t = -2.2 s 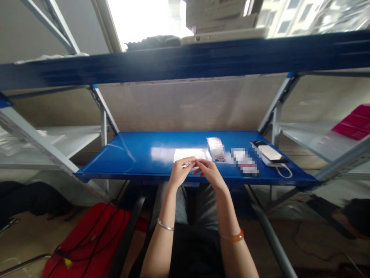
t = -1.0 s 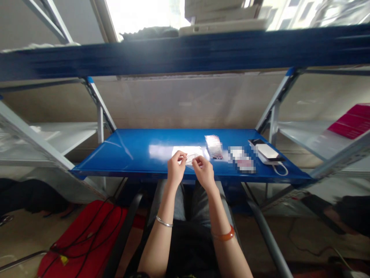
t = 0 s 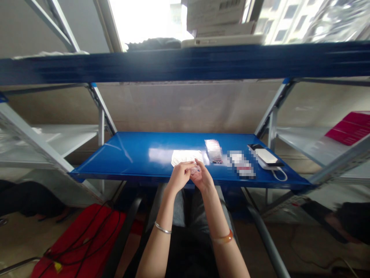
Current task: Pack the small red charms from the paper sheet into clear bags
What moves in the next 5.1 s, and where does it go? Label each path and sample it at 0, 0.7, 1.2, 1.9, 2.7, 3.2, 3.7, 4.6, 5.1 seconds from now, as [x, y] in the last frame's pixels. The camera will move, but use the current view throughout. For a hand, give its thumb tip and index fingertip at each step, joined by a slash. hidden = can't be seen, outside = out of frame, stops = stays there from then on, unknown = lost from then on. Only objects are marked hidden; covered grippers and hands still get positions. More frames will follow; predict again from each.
small clear plastic bag: [195, 169] [195, 161] [196, 163] [217, 165] [215, 164] [215, 164] [214, 164] [196, 161] [184, 168]
right hand: [195, 160]/[195, 161] [185, 165]/[207, 156] [186, 164]/[208, 155] [210, 159]/[229, 163] [206, 160]/[224, 162] [206, 160]/[224, 162] [205, 160]/[223, 162] [187, 167]/[203, 153] [187, 165]/[188, 171]

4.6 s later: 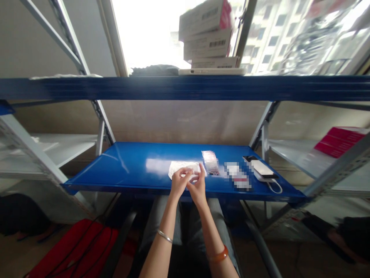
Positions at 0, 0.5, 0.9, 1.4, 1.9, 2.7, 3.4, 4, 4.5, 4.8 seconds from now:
small clear plastic bag: [193, 172] [181, 180] [180, 178] [189, 168] [187, 165] [188, 165] [190, 163] [195, 166] [193, 168] [167, 166]
left hand: [192, 170]/[192, 170] [177, 166]/[179, 166] [175, 165]/[179, 166] [186, 173]/[185, 181] [185, 171]/[183, 180] [186, 174]/[187, 177] [186, 171]/[189, 173] [189, 174]/[192, 179] [186, 175]/[186, 180] [164, 173]/[164, 178]
right hand: [185, 178]/[200, 164] [184, 176]/[185, 182] [185, 178]/[190, 189] [192, 173]/[196, 185] [191, 174]/[192, 182] [190, 174]/[191, 176] [190, 174]/[190, 176] [188, 177]/[191, 183] [186, 178]/[196, 187] [184, 176]/[187, 179]

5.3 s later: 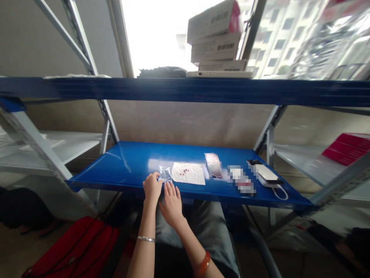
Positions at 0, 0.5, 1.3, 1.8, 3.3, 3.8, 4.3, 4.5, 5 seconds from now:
small clear plastic bag: [165, 174] [164, 172] [164, 162] [164, 162] [163, 169] stops
small clear plastic bag: hidden hidden hidden [214, 166] [207, 168] [190, 176] [188, 184] [190, 180] [189, 180]
left hand: [161, 180]/[160, 176] [169, 182]/[170, 180] [169, 171]/[167, 165] [168, 171]/[166, 164] [166, 179]/[166, 176] [184, 173]/[183, 170] [189, 177]/[191, 176] [190, 177]/[192, 175] [189, 177]/[189, 173]
right hand: [160, 201]/[163, 184] [164, 198]/[163, 186] [167, 200]/[164, 185] [213, 174]/[211, 170] [214, 175]/[218, 170] [198, 176]/[199, 177] [192, 175]/[187, 180] [193, 176]/[189, 179] [190, 176]/[187, 181]

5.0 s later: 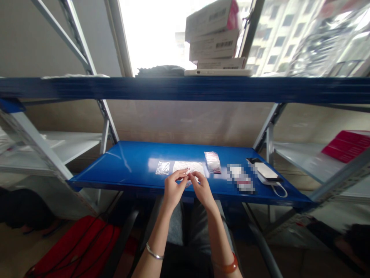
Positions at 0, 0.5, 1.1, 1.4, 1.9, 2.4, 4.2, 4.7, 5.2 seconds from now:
small clear plastic bag: [189, 178] [178, 176] [185, 175] [186, 176] [185, 177] [179, 181] [206, 175] [195, 154] [196, 154]
left hand: [188, 175]/[189, 172] [173, 173]/[176, 173] [181, 177]/[184, 168] [180, 178]/[187, 171] [171, 171]/[178, 170] unknown
right hand: [190, 174]/[187, 180] [180, 179]/[179, 183] [187, 171]/[186, 169] [186, 172]/[183, 173] [180, 175]/[185, 170] [171, 182]/[182, 171] [200, 173]/[208, 169] [193, 151]/[192, 154] unknown

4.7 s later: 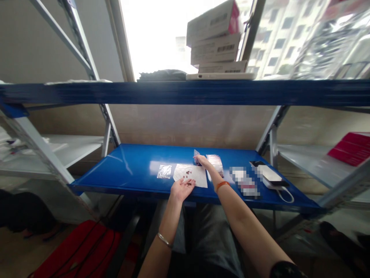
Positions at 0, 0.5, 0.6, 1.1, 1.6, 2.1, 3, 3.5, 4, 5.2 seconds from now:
small clear plastic bag: [197, 157] [198, 158] [199, 158] [198, 158] [198, 160] [198, 158] [169, 166] [185, 178] [186, 178] [198, 179]
left hand: [185, 179]/[189, 177] [186, 180]/[189, 178] [186, 180]/[190, 179] [186, 179]/[191, 178] [185, 178]/[193, 179] [184, 175]/[192, 175] [175, 174]/[174, 178] [185, 181]/[184, 183] [185, 181]/[184, 183] [198, 188]/[193, 186]

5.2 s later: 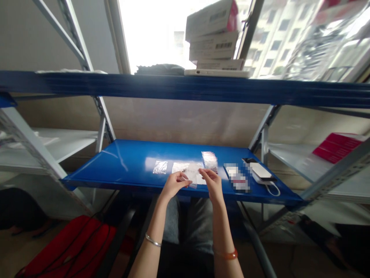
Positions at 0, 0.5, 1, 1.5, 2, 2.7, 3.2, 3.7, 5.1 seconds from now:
small clear plastic bag: [193, 173] [194, 169] [197, 172] [192, 163] [191, 162] [191, 162] [192, 162] [194, 162] [191, 164]
left hand: [193, 181]/[188, 180] [196, 181]/[192, 174] [198, 185]/[195, 183] [186, 170]/[186, 172] [184, 171]/[183, 171] [184, 172]/[183, 172] [185, 172]/[186, 174] [187, 174]/[188, 174] [188, 174]/[189, 175]
right hand: [200, 170]/[200, 172] [203, 168]/[203, 169] [208, 168]/[207, 169] [197, 173]/[195, 172] [197, 173]/[195, 174] [198, 173]/[196, 174] [198, 174]/[197, 175] [197, 174]/[196, 175] [193, 175]/[191, 177]

